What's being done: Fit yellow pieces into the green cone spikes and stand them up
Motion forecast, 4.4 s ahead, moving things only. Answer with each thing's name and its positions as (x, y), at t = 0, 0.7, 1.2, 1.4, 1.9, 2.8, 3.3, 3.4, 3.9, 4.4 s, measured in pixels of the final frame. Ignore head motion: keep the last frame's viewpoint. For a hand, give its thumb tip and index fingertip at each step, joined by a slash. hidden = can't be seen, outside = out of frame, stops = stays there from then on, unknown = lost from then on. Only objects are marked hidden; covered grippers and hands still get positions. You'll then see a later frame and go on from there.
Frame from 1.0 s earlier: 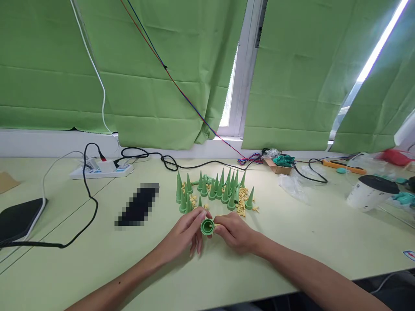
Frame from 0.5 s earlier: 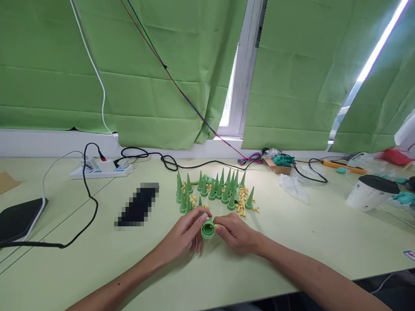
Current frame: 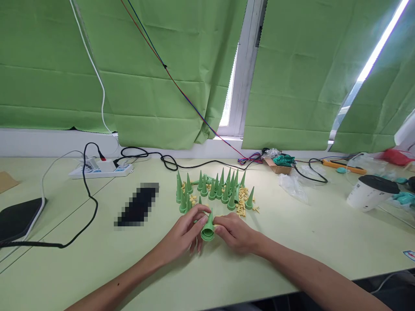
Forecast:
left hand: (208, 216)/(212, 215) (212, 229)/(209, 213) (208, 231)/(208, 214) (208, 231)/(207, 212) (207, 230)/(210, 214) (201, 228)/(210, 226) (205, 218)/(209, 226) (206, 217)/(209, 226) (208, 217)/(209, 229) (210, 223)/(207, 226)

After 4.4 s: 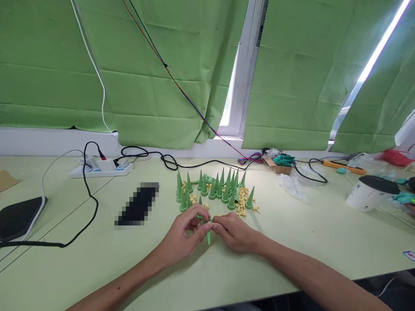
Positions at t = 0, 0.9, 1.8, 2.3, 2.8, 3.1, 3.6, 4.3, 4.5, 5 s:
green cone spike: (209, 233) (209, 235) (211, 234) (211, 231) (209, 225) (209, 222) (207, 222) (208, 226) (208, 227) (211, 212)
yellow plastic socket piece: hidden hidden (214, 219) (214, 218) hidden hidden hidden hidden hidden (218, 211)
left hand: (210, 223)/(207, 226) (212, 227)/(210, 224) (212, 236)/(213, 224) (209, 236)/(214, 218) (210, 225)/(208, 207) (212, 223)/(210, 211) (206, 226)/(209, 215) (204, 229)/(213, 221) (203, 229)/(213, 222) (205, 213)/(207, 213)
right hand: (211, 224)/(220, 235) (212, 223)/(220, 234) (214, 217)/(221, 231) (215, 212)/(219, 232) (213, 216)/(221, 233) (213, 217)/(221, 231) (214, 216)/(221, 232) (212, 215)/(222, 234) (212, 214)/(219, 232) (219, 206)/(225, 222)

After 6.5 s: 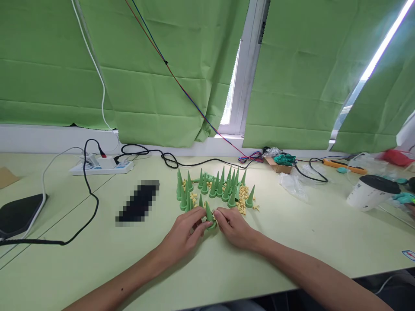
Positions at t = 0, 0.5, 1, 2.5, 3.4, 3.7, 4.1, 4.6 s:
green cone spike: (209, 217) (208, 214) (209, 217) (209, 218) (209, 216) (204, 215) (203, 227) (206, 234)
yellow plastic socket piece: (215, 219) (215, 223) (213, 228) (211, 230) (211, 230) (210, 230) (209, 230) (212, 235)
left hand: (209, 220)/(202, 233) (211, 215)/(209, 231) (212, 215)/(211, 235) (212, 217)/(210, 236) (212, 217)/(206, 230) (207, 218)/(203, 218) (208, 221)/(205, 220) (211, 223)/(207, 227)
right hand: (214, 212)/(225, 223) (210, 227)/(222, 232) (207, 232)/(218, 235) (207, 234)/(215, 237) (204, 238)/(218, 240) (212, 215)/(226, 224) (223, 198)/(230, 212) (219, 209)/(219, 211)

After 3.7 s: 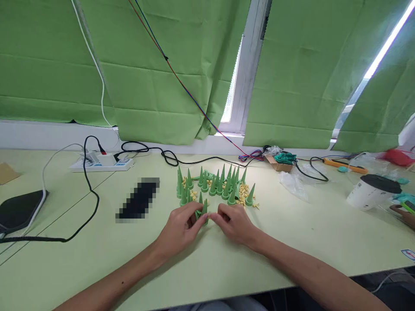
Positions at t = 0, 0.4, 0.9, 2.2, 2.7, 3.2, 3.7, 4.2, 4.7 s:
green cone spike: (204, 213) (203, 224) (205, 231) (207, 220) (209, 221) (208, 222) (208, 224) (209, 225) (208, 221)
yellow plastic socket piece: (210, 228) (208, 228) (212, 232) (214, 219) hidden hidden hidden hidden hidden
small yellow plastic pin: (219, 212) (219, 212) (218, 211) (213, 209) (211, 211) (211, 212) (210, 215) (212, 216) (212, 213)
left hand: (206, 216)/(203, 216) (207, 218)/(205, 217) (211, 221)/(207, 225) (211, 222)/(210, 222) (209, 221)/(208, 225) (210, 219)/(212, 219) (211, 218)/(210, 225) (212, 218)/(209, 226) (209, 211)/(209, 220)
right hand: (212, 212)/(225, 222) (223, 196)/(230, 210) (219, 207)/(219, 209) (215, 210)/(215, 212) (214, 213)/(211, 216) (214, 214)/(211, 217) (213, 217)/(209, 219) (212, 219)/(208, 219) (214, 216)/(210, 215)

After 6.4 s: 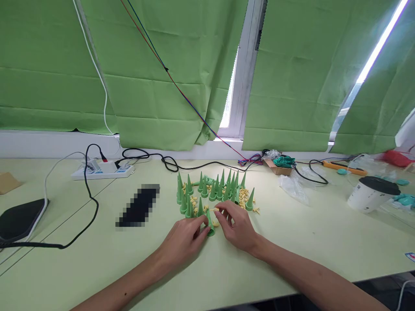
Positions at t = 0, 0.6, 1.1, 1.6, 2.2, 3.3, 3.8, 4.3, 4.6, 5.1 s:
green cone spike: (209, 224) (209, 222) (208, 234) (210, 235) (213, 234) (206, 225) (198, 219) (195, 218) stops
yellow plastic socket piece: (216, 225) (216, 227) (215, 230) (216, 233) (219, 236) (213, 232) (207, 222) stops
small yellow plastic pin: (216, 210) (215, 211) (215, 212) (213, 212) (215, 212) (215, 213) (214, 216) stops
left hand: (208, 227)/(208, 231) (212, 232)/(217, 233) (212, 227)/(213, 235) (213, 233)/(219, 235) (214, 237)/(222, 235) (213, 235)/(216, 236) (208, 224)/(209, 224) (205, 221)/(210, 215) stops
right hand: (218, 213)/(216, 213) (218, 213)/(214, 214) (217, 214)/(214, 215) (216, 216)/(214, 216) (217, 215)/(215, 215) (217, 217)/(215, 217) (216, 218)/(213, 220) (215, 222)/(210, 223) (216, 221)/(210, 220) (216, 222)/(212, 224)

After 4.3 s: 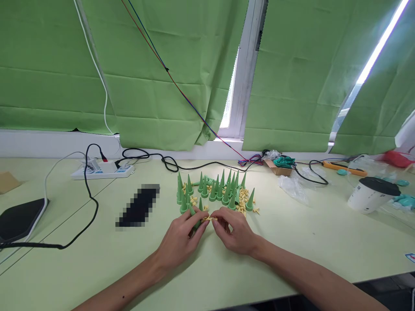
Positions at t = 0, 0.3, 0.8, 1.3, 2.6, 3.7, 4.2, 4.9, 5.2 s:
left hand: (205, 222)/(210, 216) (204, 222)/(211, 215) (204, 223)/(212, 217) (205, 224)/(212, 219) (206, 227)/(210, 223) (207, 230)/(211, 228) (205, 227)/(208, 222) (206, 229)/(210, 226) (205, 226)/(208, 222)
right hand: (215, 222)/(210, 223) (217, 221)/(210, 221) (216, 222)/(212, 224) (214, 223)/(211, 221) (212, 223)/(211, 224) (210, 222)/(217, 230) (211, 223)/(209, 220) (211, 223)/(217, 231) (209, 224)/(210, 222)

